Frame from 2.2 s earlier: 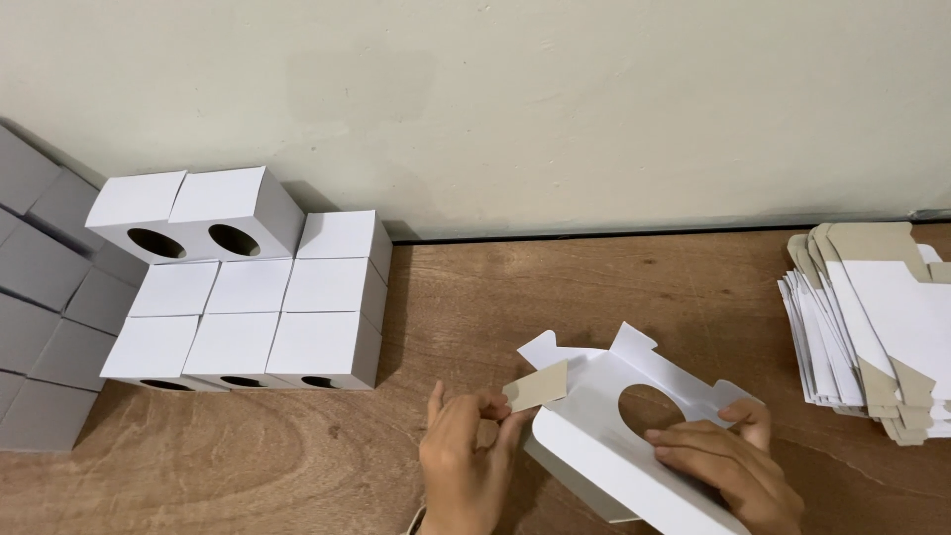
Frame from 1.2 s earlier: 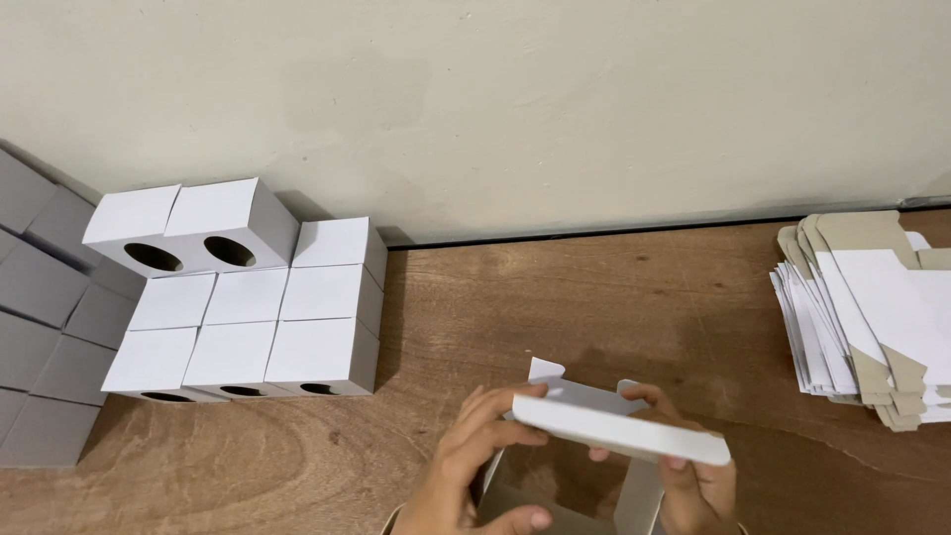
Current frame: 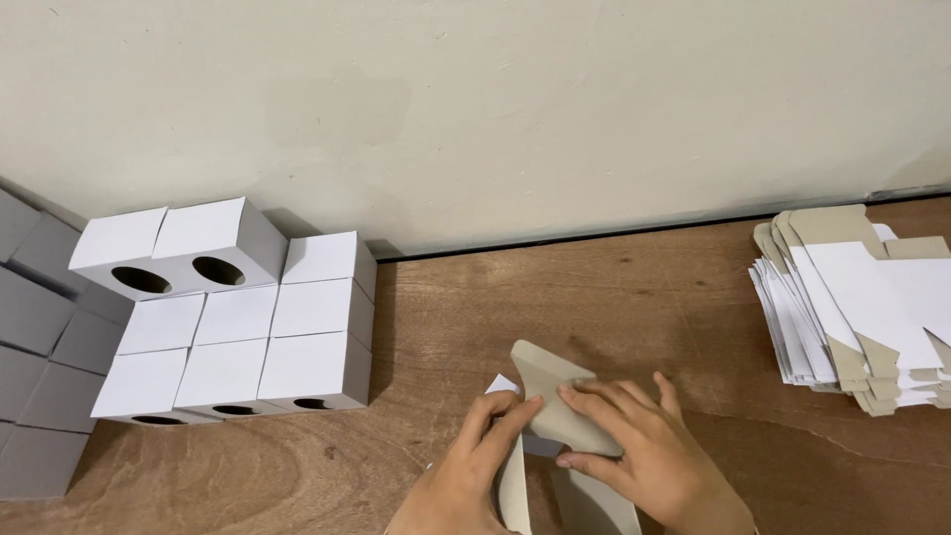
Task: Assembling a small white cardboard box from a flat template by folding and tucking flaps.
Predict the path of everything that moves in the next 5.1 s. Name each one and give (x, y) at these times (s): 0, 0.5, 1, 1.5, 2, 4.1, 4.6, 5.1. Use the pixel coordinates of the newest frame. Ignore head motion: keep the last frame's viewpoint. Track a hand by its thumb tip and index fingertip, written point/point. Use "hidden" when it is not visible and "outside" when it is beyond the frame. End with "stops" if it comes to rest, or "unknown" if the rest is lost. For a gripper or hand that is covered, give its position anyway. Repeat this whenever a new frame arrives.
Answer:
white cardboard box with oval window: (562, 453) (553, 470) (547, 474) (531, 463) (523, 375) (592, 393) (604, 391) (566, 371)
left hand: (566, 532)/(546, 400) (552, 502)/(537, 463) (523, 465)/(526, 468) (502, 445)/(502, 465) (552, 465)/(548, 491) (523, 432)/(540, 454) (527, 430)/(541, 445) (510, 426)/(520, 438)
right hand: (565, 463)/(563, 394) (576, 477)/(576, 451) (563, 473)/(574, 457) (561, 454)/(553, 440) (585, 397)/(587, 405) unknown

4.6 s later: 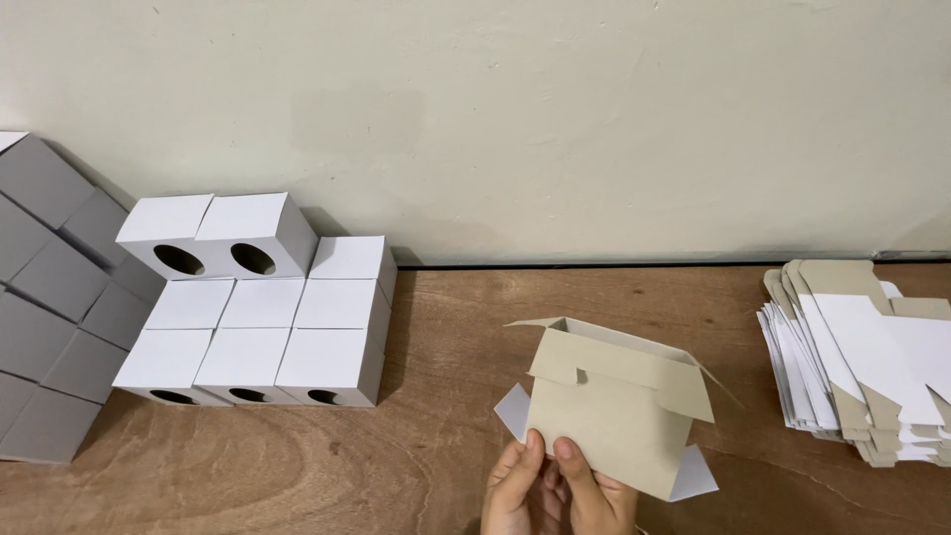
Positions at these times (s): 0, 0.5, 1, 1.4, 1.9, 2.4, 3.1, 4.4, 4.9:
white cardboard box with oval window: (612, 404) (577, 383) (571, 380) (582, 394) (570, 383) (478, 346) (525, 423) (564, 419) (575, 435)
left hand: (535, 434)/(548, 451) (519, 429)/(528, 442) (541, 444)/(543, 410) (556, 451)/(560, 418) (489, 428)/(509, 427) (462, 411)/(456, 383) (417, 419)/(487, 414) (507, 433)/(469, 393) (473, 455)/(554, 428)

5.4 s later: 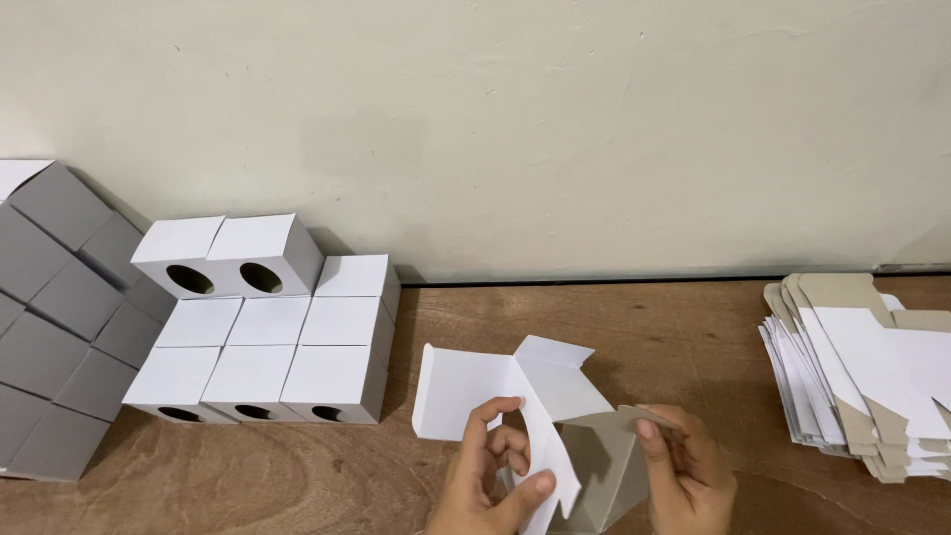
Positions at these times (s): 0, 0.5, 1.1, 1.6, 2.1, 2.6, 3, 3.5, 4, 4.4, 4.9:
white cardboard box with oval window: (568, 438) (567, 450) (560, 443) (545, 438) (542, 433) (543, 432) (544, 432) (549, 437) (555, 444) (553, 435) (551, 435)
left hand: (549, 473)/(523, 405) (559, 469)/(529, 400) (541, 450)/(523, 400) (525, 448)/(506, 397) (536, 456)/(501, 402) (539, 460)/(511, 411) (535, 458)/(508, 412) (524, 449)/(505, 411) (544, 470)/(517, 409) (550, 474)/(519, 417) (561, 482)/(535, 427)
right hand: (644, 428)/(646, 417) (635, 433)/(636, 422) (615, 439)/(621, 439) (607, 461)/(577, 487) (557, 474)/(562, 453) (564, 483)/(555, 470) (571, 472)/(563, 465) (612, 452)/(606, 420) (611, 454)/(606, 433) (610, 447)/(607, 435) (603, 449)/(603, 443)

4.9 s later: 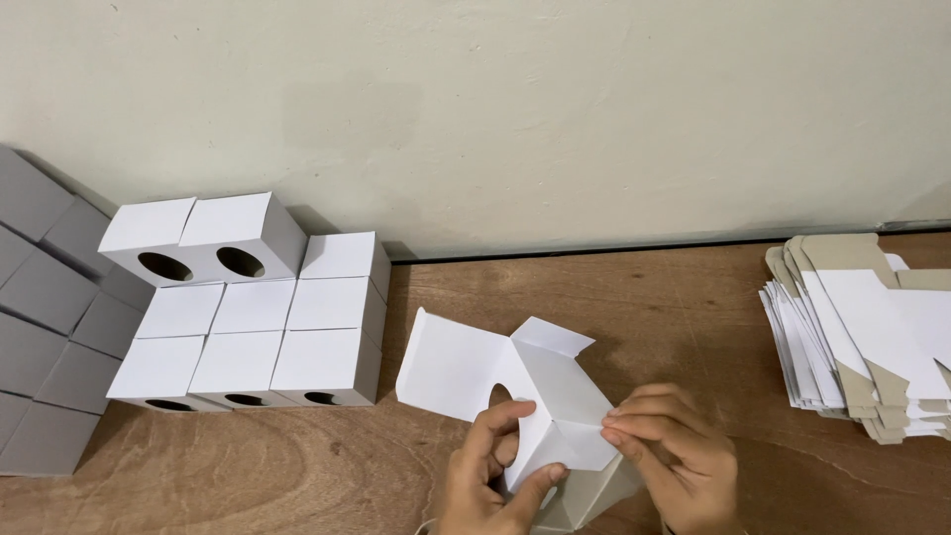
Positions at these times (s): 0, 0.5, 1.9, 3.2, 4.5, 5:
white cardboard box with oval window: (553, 419) (552, 422) (497, 397) (520, 445) outside outside
left hand: (565, 468)/(536, 412) (567, 471)/(550, 416) (490, 432)/(483, 411) (530, 518)/(526, 496) outside outside
right hand: (608, 432)/(608, 426) (595, 437)/(596, 426) (610, 502)/(590, 469) (570, 492)/(559, 479) outside outside

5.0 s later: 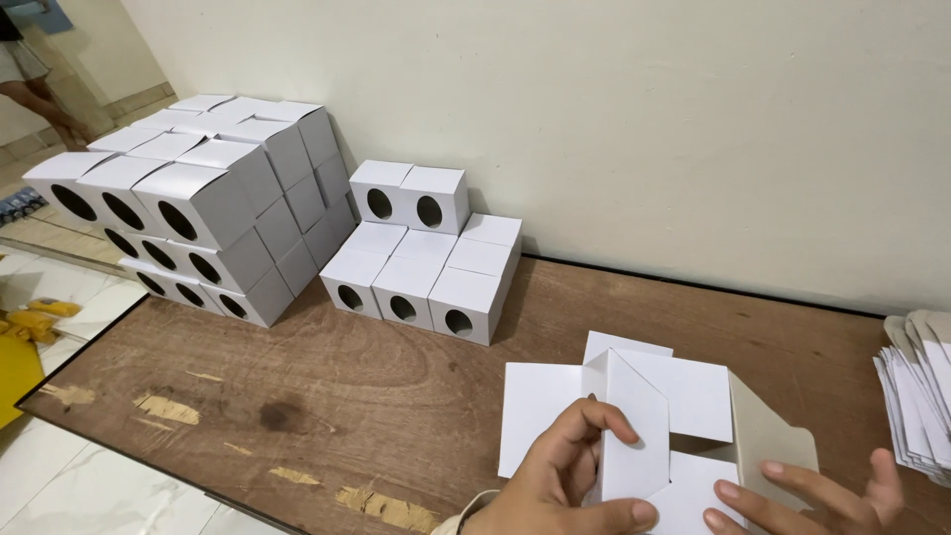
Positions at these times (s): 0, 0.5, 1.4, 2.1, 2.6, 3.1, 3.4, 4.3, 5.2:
white cardboard box with oval window: (661, 438) (681, 456) (669, 454) (679, 449) (708, 429) (710, 429) (715, 422) (690, 419) (685, 423)
left hand: (646, 515)/(630, 444) outside/(636, 474) outside/(634, 460) outside/(642, 476) (686, 527)/(706, 484) (665, 511)/(695, 444) (691, 515)/(710, 436) (681, 470)/(680, 425) (681, 487)/(679, 419)
right hand: (721, 512)/(709, 507) (744, 534)/outside outside (790, 509)/(853, 445) (790, 530)/(865, 490) (756, 528)/(777, 469) (744, 494)/(777, 461) (711, 470)/(784, 438) (702, 470)/(738, 438)

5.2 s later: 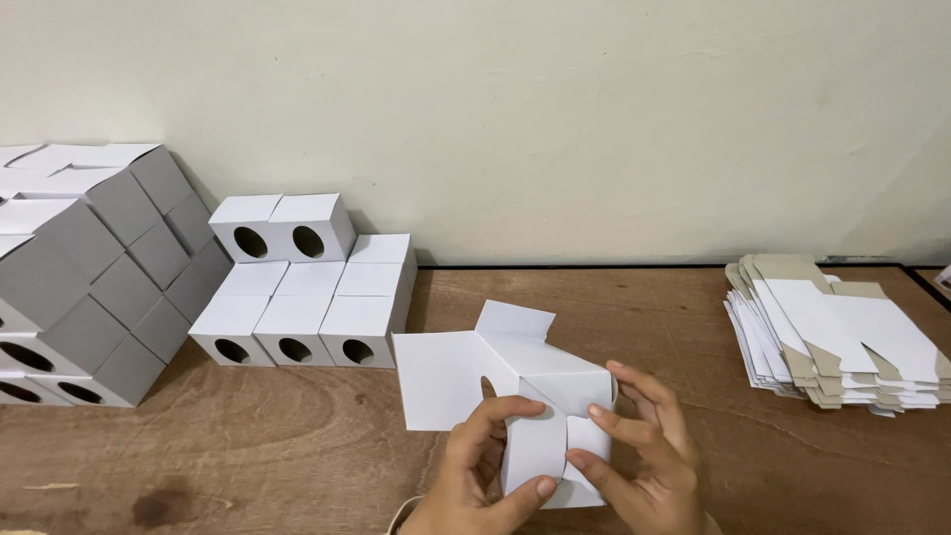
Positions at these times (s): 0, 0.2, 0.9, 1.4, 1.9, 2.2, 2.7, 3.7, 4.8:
white cardboard box with oval window: (550, 413) (551, 418) (587, 438) (592, 442) (578, 426) (574, 421) (573, 420) (576, 408) (541, 393)
left hand: (552, 478)/(541, 412) (553, 482)/(542, 414) (569, 491)/(567, 433) (564, 462)/(574, 428) (553, 449)/(559, 406) (544, 437)/(548, 394) (547, 436)/(549, 391) (571, 453)/(577, 420) (530, 423)/(505, 382)
right hand: (574, 453)/(595, 416) (584, 463)/(587, 415) (652, 441)/(642, 473) (648, 434)/(672, 480) (624, 452)/(649, 481) (619, 440)/(648, 476) (615, 443)/(645, 477) (637, 419)/(650, 454) (601, 436)/(621, 460)

